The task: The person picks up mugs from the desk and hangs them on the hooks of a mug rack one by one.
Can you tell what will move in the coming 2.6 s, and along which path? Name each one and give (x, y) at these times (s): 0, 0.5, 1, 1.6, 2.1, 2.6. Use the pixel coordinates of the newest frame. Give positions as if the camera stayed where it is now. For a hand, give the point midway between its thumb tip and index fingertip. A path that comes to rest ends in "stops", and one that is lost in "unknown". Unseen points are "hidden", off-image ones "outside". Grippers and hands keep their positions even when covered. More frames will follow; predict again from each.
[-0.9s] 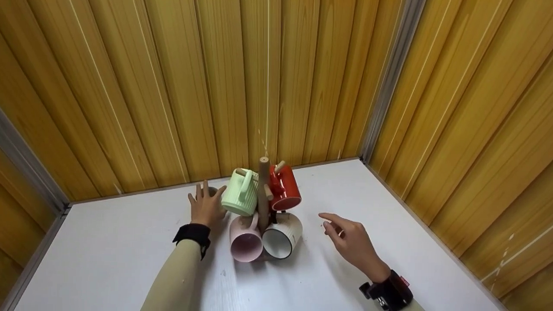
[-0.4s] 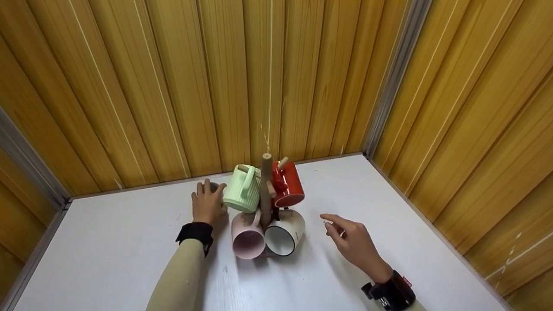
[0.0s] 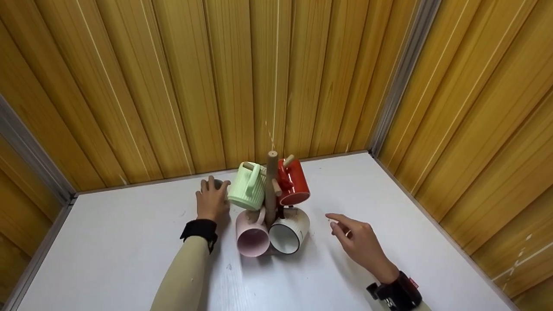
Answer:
white ribbed mug: (217, 187) (217, 189) (204, 188) (193, 182) (195, 186) (207, 206)
left hand: (231, 193) (231, 194) (221, 188) (197, 175) (196, 177) (209, 195)
right hand: (333, 224) (334, 227) (339, 224) (336, 225) (332, 228) (316, 233)

